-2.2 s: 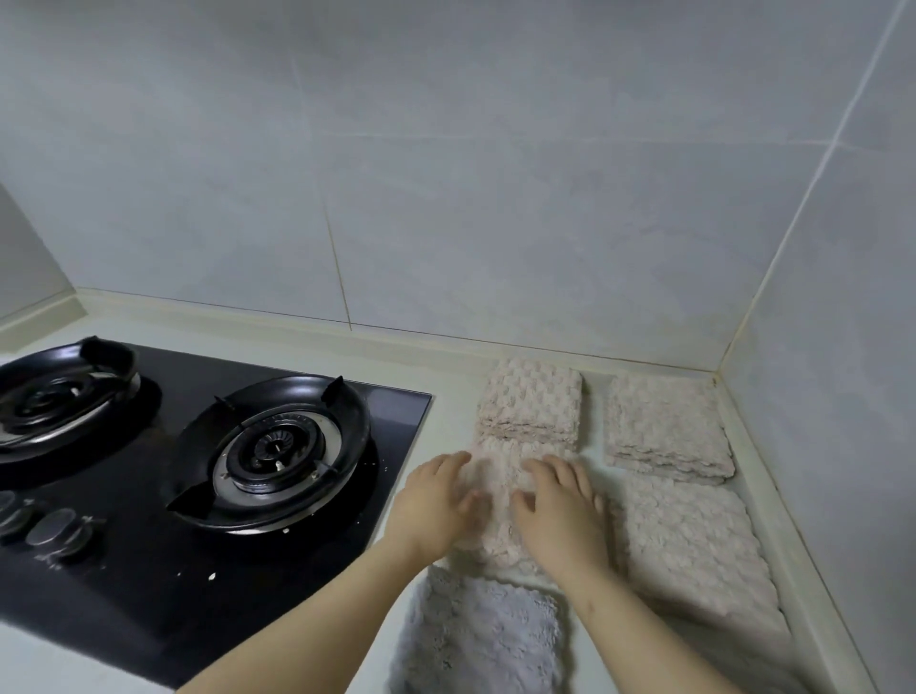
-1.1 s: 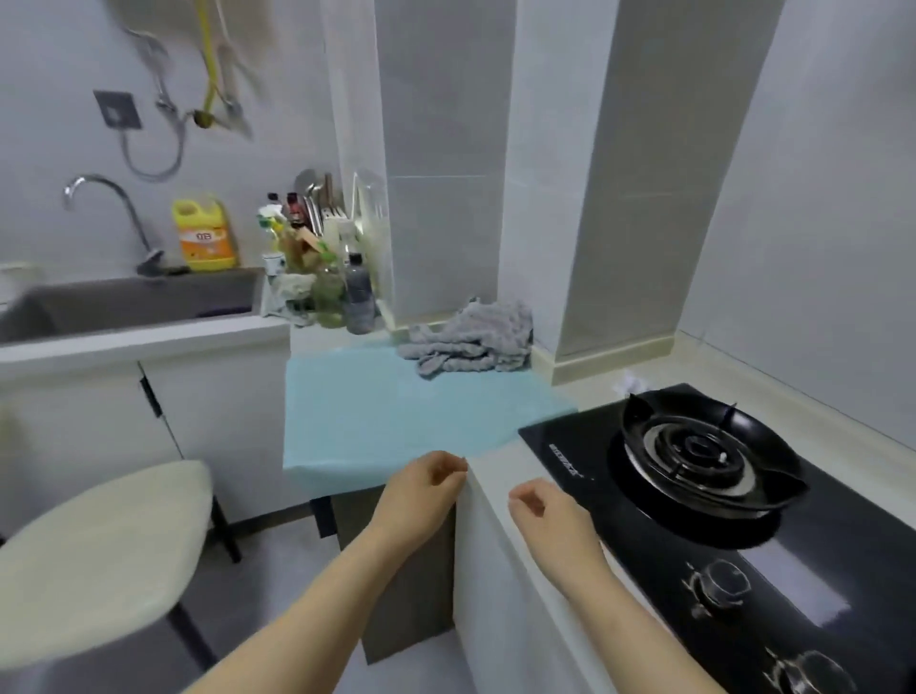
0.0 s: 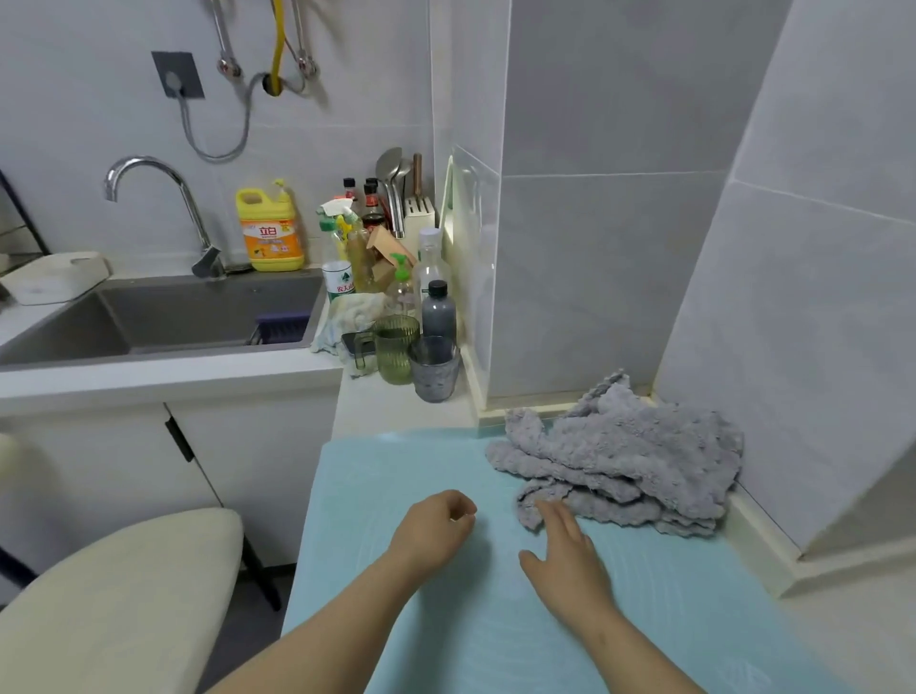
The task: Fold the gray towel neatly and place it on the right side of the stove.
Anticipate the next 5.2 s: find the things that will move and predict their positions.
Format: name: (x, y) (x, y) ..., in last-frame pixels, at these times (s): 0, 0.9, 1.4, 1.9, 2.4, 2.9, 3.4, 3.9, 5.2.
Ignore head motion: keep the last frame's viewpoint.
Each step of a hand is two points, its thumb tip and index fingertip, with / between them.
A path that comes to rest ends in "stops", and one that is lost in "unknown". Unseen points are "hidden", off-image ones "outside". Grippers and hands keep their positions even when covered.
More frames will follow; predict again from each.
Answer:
gray textured towel: (601, 451) (589, 440) (570, 416) (475, 407) (492, 412) (502, 540) (485, 561) (485, 565) (490, 550)
left hand: (468, 508)/(475, 505) (460, 473)/(476, 465) (522, 383)/(520, 336) (469, 341)/(457, 343) (451, 367)/(404, 356) (449, 535)/(466, 501) (404, 517)/(404, 475) (400, 481)/(402, 476) (449, 562)/(438, 539)
right hand: (522, 543)/(539, 490) (562, 449)/(562, 457) (574, 318)/(562, 318) (593, 285)/(587, 291) (609, 319)/(619, 331) (547, 483)/(544, 503) (556, 520)/(566, 485) (561, 516)/(559, 498) (540, 562)/(531, 533)

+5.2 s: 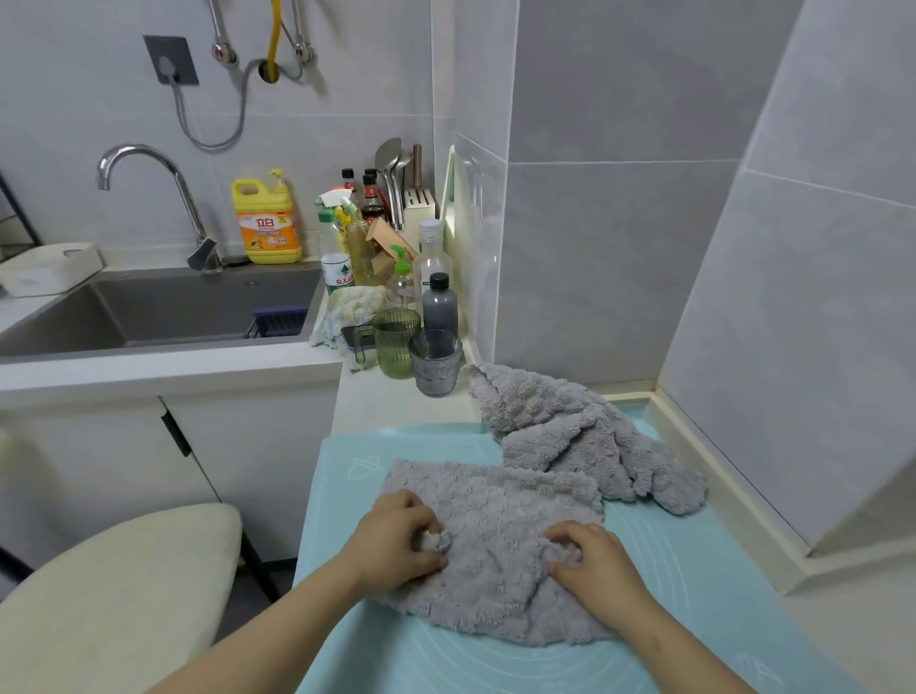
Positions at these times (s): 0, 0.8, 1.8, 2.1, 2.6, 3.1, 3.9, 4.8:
gray textured towel: (494, 547) (488, 598) (495, 569) (495, 567) (476, 567) (478, 568) (484, 564) (441, 566)
left hand: (453, 559)/(441, 536) (387, 619)/(391, 608) (410, 508)/(380, 499) (405, 517)/(379, 523) (382, 520)/(360, 496) (372, 501)/(372, 501) (418, 520)/(405, 489) (411, 448)/(450, 498)
right hand: (545, 559)/(536, 530) (564, 647)/(570, 630) (592, 532)/(604, 529) (575, 557)/(598, 567) (577, 532)/(581, 530) (586, 542)/(575, 546) (556, 539)/(598, 525) (447, 530)/(448, 512)

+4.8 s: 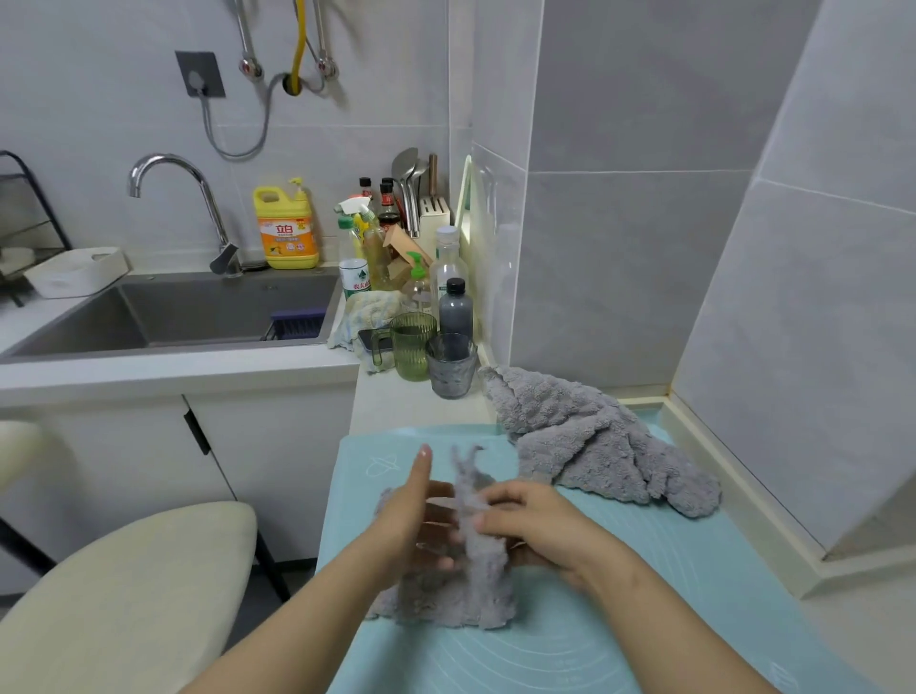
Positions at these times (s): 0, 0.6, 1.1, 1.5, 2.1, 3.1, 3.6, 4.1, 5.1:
gray textured towel: (461, 558) (430, 542) (431, 550) (423, 547) (424, 546) outside hidden hidden hidden
left hand: (432, 444)/(469, 494) (405, 487)/(397, 459) (408, 490)/(407, 465) (405, 524)/(406, 485) (402, 540)/(356, 517) outside unknown
right hand: (467, 523)/(468, 506) (492, 519)/(484, 522) (453, 526)/(445, 509) (436, 536)/(447, 493) (434, 550)/(460, 501) outside unknown

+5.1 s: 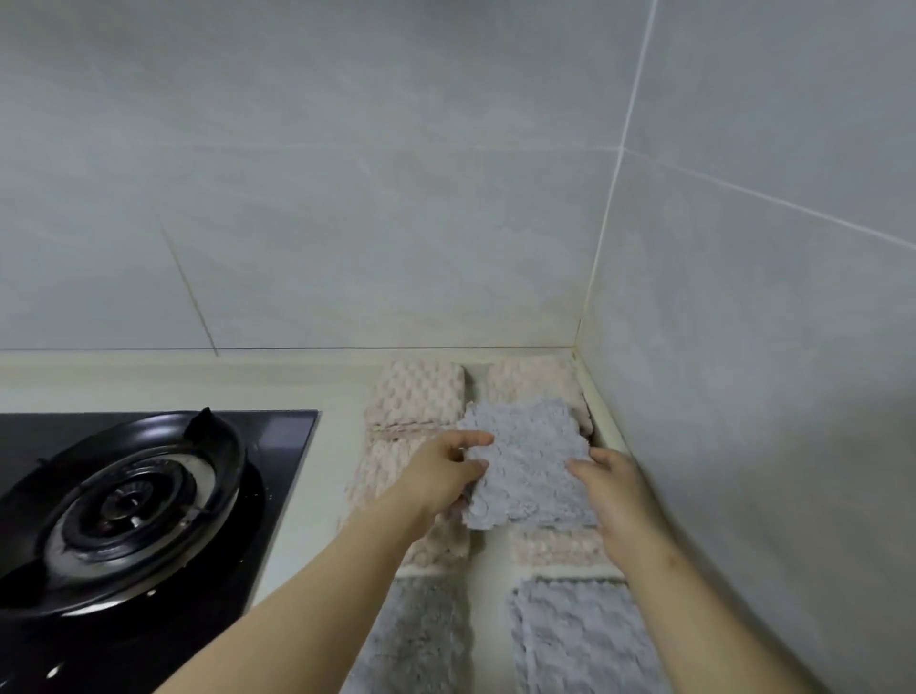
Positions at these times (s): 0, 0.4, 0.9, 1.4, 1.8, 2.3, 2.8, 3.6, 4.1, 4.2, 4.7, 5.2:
gray textured towel: (527, 465) (563, 480) (562, 487) (555, 497) (561, 498) (571, 499) (571, 499) hidden hidden hidden hidden hidden
left hand: (483, 456)/(493, 438) (521, 483)/(527, 454) (516, 490)/(534, 464) (516, 495)/(530, 465) (483, 482)/(506, 439) (457, 488)/(441, 451) (354, 482)/(357, 458) unknown
right hand: (565, 464)/(561, 455) (607, 473)/(612, 453) (604, 490)/(613, 440) (558, 481)/(562, 446) (555, 488)/(559, 452) (500, 491)/(505, 452) (449, 459)/(442, 438) outside unknown

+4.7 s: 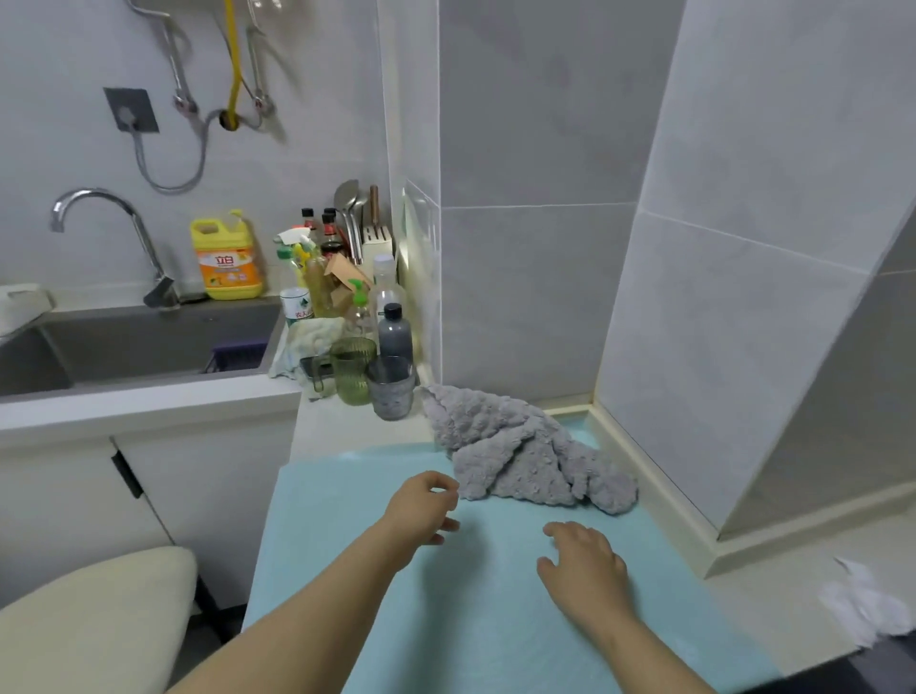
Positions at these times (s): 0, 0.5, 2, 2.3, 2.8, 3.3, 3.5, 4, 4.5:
gray textured towel: (508, 445) (503, 439) (345, 538) (400, 484) (432, 513) (438, 535) (434, 570) (437, 589) (435, 577)
left hand: (452, 496)/(460, 489) (470, 469)/(472, 468) (377, 422)/(393, 427) (340, 335)/(356, 336) (347, 512)/(366, 515) (358, 575)/(370, 564) (360, 608)/(360, 607) (339, 524)/(317, 514) (324, 502)/(322, 507)
right hand: (541, 550)/(542, 514) (561, 538)/(562, 518) (399, 538)/(390, 519) (474, 428)/(491, 423) (479, 573)/(495, 568) (508, 601)/(510, 607) (503, 637)/(516, 622) (519, 523)/(535, 489) (517, 489)/(506, 467)

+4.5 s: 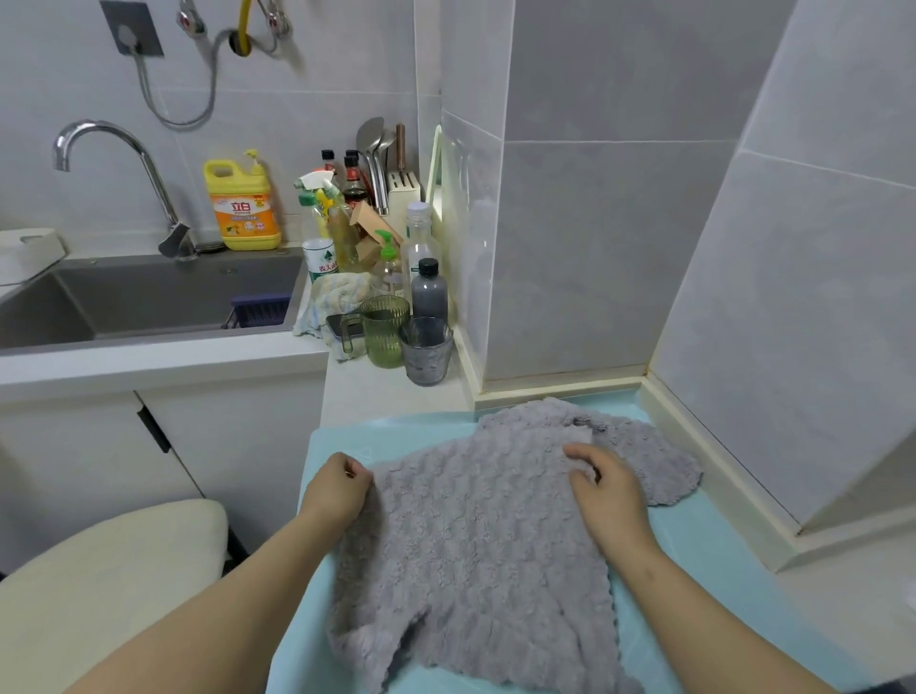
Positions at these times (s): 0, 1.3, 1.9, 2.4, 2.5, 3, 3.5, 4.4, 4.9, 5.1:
gray textured towel: (484, 558) (478, 583) (481, 573) (484, 569) (484, 575) (480, 595) (480, 569) (474, 559) stops
left hand: (362, 473)/(361, 479) outside/(434, 649) (358, 616)/(383, 621) (379, 587)/(386, 590) (376, 594)/(372, 617) (357, 543)/(367, 536) (368, 503)/(356, 509) (365, 485)/(345, 509) (356, 477)/(351, 493) (371, 491)/(359, 468)
right hand: (575, 470)/(561, 446) outside/(506, 674) (552, 640)/(567, 663) (567, 669)/(582, 661) (581, 646)/(593, 653) (597, 584)/(602, 598) (579, 523)/(590, 543) (587, 500)/(588, 529) (567, 518)/(562, 516) (563, 515)/(564, 513)

